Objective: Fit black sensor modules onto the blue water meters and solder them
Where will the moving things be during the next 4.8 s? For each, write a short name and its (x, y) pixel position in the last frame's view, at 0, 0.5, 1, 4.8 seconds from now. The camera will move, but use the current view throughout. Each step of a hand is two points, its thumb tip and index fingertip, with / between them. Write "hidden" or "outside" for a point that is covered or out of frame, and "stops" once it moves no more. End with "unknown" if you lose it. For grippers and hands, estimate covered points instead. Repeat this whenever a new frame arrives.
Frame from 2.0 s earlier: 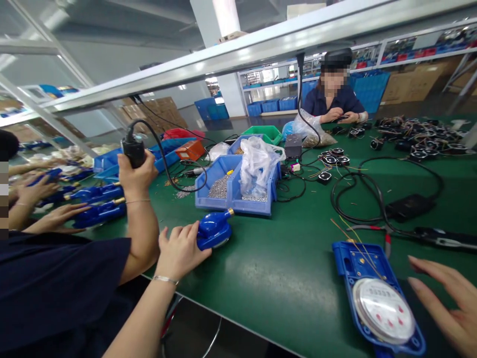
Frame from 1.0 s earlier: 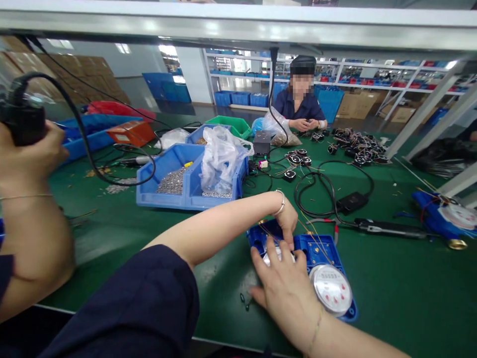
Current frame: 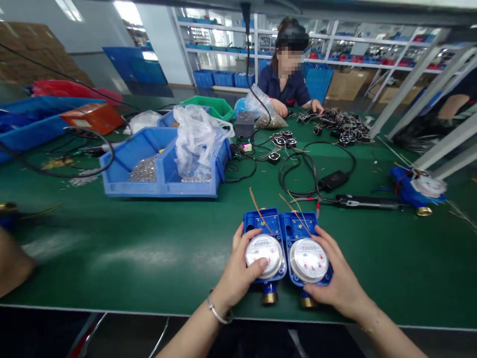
blue water meter: (264, 251) (268, 242) stops
blue water meter: (306, 254) (312, 247) stops
red and grey wire cutters: (313, 204) (313, 204) hidden (337, 203)
left hand: (270, 262)/(262, 234) (271, 250)/(266, 231) (312, 268)/(314, 238) (319, 266)/(330, 257)
right hand: (304, 285)/(311, 241) (330, 284)/(321, 232) (309, 217)/(296, 196) (338, 194)/(335, 175)

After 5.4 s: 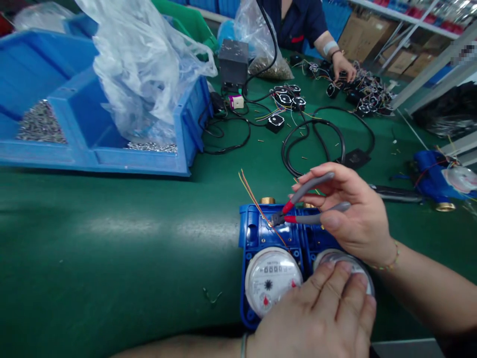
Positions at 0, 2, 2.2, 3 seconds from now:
red and grey wire cutters: (306, 207) (353, 231) stops
black sensor module with wires: hidden (299, 104) (326, 85) (449, 234)
right hand: (316, 225)/(315, 175) (298, 106)/(302, 101) (320, 94)/(324, 86) (435, 243)/(437, 207)

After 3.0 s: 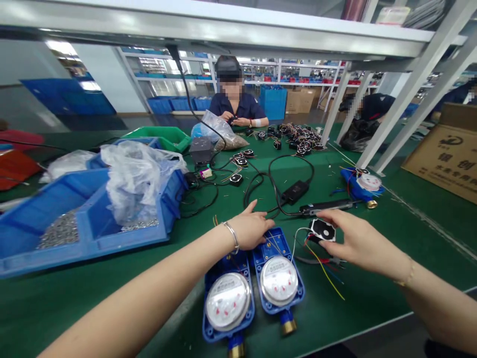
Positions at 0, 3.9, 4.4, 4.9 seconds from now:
black sensor module with wires: (322, 232) (277, 247) stops
black sensor module with wires: (236, 179) (236, 179) (229, 184) (220, 195)
right hand: (326, 240)/(317, 216) (255, 213)/(249, 211) (225, 187)/(223, 182) (216, 202)/(212, 190)

